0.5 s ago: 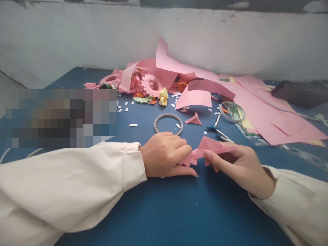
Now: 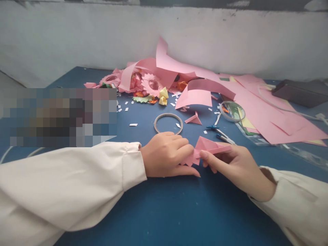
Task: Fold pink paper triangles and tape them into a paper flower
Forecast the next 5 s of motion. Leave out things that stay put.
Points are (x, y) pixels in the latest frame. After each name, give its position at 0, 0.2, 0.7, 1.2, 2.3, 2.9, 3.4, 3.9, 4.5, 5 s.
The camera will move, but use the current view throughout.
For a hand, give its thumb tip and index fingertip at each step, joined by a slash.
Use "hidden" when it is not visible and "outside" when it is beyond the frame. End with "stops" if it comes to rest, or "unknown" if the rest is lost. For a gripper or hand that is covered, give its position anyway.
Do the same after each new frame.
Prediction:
pink paper flower arc of joined triangles: (191, 160) (190, 158) (190, 160) (189, 165) (191, 163) (198, 165) (200, 168) (198, 168) (196, 162) (196, 166)
folded pink paper triangle: (209, 146) (207, 144) (206, 150) (206, 154) (202, 157) (211, 167) (218, 170) (208, 169) (209, 160) (209, 161)
left hand: (204, 179)/(186, 156) (202, 175)/(185, 154) (198, 165)/(184, 156) (197, 172)/(184, 161) (204, 174)/(180, 169) (208, 161)/(199, 186) (205, 153)/(195, 183) (205, 172)/(196, 184) (204, 168)/(196, 181) (206, 156)/(192, 180)
right hand: (199, 153)/(204, 166) (205, 149)/(211, 163) (202, 155)/(209, 167) (202, 157)/(225, 167) (208, 168)/(203, 151) (210, 165)/(214, 190) (217, 158)/(212, 156) (206, 166)/(217, 176) (204, 166)/(200, 160) (203, 162)/(206, 170)

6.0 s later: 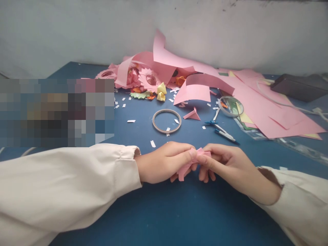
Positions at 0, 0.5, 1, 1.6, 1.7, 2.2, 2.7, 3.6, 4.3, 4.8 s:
pink paper flower arc of joined triangles: (193, 161) (192, 160) (201, 158) (192, 167) stops
thin roll of double-sided tape: (167, 121) (167, 121) (167, 121) (169, 121) (168, 121) (181, 127) (188, 135) (187, 133) (171, 120) (167, 117)
small white piece of tape: hidden hidden hidden hidden hidden hidden hidden (204, 150) (205, 153) (203, 143)
left hand: (202, 151)/(193, 172) (201, 149)/(190, 171) (191, 155)/(191, 156) (179, 135)/(172, 133) (176, 134)/(170, 132) (189, 135)/(180, 139) (195, 148)/(188, 150) (196, 149)/(191, 150) (179, 120)/(172, 123) (206, 173)/(193, 148)
right hand: (197, 160)/(197, 168) (197, 161)/(192, 168) (210, 155)/(199, 154) (209, 147)/(195, 144) (208, 147)/(196, 144) (204, 154)/(201, 137) (208, 150)/(202, 133) (211, 155)/(209, 157) (208, 164)/(202, 161) (212, 149)/(207, 145)

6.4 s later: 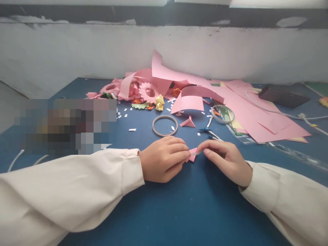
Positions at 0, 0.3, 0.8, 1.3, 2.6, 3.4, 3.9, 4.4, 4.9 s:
pink paper flower arc of joined triangles: (191, 155) (188, 153) (187, 154) (189, 153) (187, 155) (188, 163) (184, 134) (179, 135) (177, 134)
left hand: (185, 160)/(193, 160) (185, 155)/(187, 158) (182, 158)/(186, 160) (185, 159)/(190, 157) (183, 158)/(189, 158) (188, 166)/(194, 162) (186, 140)/(180, 155) (190, 143)/(182, 157) (188, 139)/(181, 153)
right hand: (204, 149)/(197, 154) (199, 150)/(194, 153) (192, 148)/(192, 153) (196, 148)/(193, 154) (199, 157)/(187, 153) (194, 157)/(191, 157) (191, 143)/(190, 135) (184, 149)/(186, 161) (188, 146)/(190, 158)

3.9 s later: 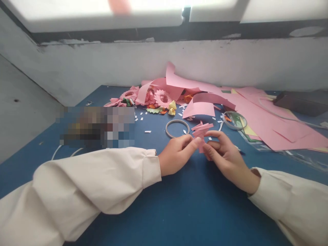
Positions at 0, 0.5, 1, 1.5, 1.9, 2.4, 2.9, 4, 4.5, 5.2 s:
pink paper flower arc of joined triangles: (200, 135) (195, 137) (192, 136) (196, 141) (196, 140) (198, 139) (198, 139) (194, 133) (197, 138) (198, 141)
left hand: (201, 141)/(194, 155) (205, 143)/(196, 157) (202, 140)/(195, 153) (204, 148)/(198, 163) (203, 146)/(194, 163) (202, 145)/(196, 157) (202, 145)/(194, 157) (200, 143)/(193, 155) (200, 153)/(189, 159) (199, 155)/(191, 160)
right hand: (205, 144)/(204, 136) (199, 149)/(199, 161) (202, 147)/(204, 158) (202, 150)/(204, 160) (200, 151)/(203, 162) (201, 149)/(211, 162) (201, 151)/(213, 163) (210, 147)/(209, 148) (207, 150)/(201, 146) (208, 153)/(201, 149)

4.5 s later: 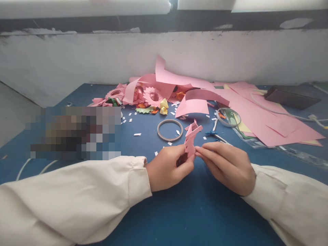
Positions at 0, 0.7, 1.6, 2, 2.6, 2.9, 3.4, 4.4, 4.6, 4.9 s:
pink paper flower arc of joined triangles: (191, 141) (192, 144) (194, 147) stops
left hand: (194, 158)/(183, 166) (193, 160)/(184, 167) (194, 162)/(186, 170) (195, 164)/(185, 171) (195, 164)/(186, 172) (195, 162)/(187, 171) (196, 164)/(188, 173) (195, 165)/(185, 171) stops
right hand: (202, 155)/(195, 151) (203, 158)/(196, 154) (204, 158)/(197, 156) stops

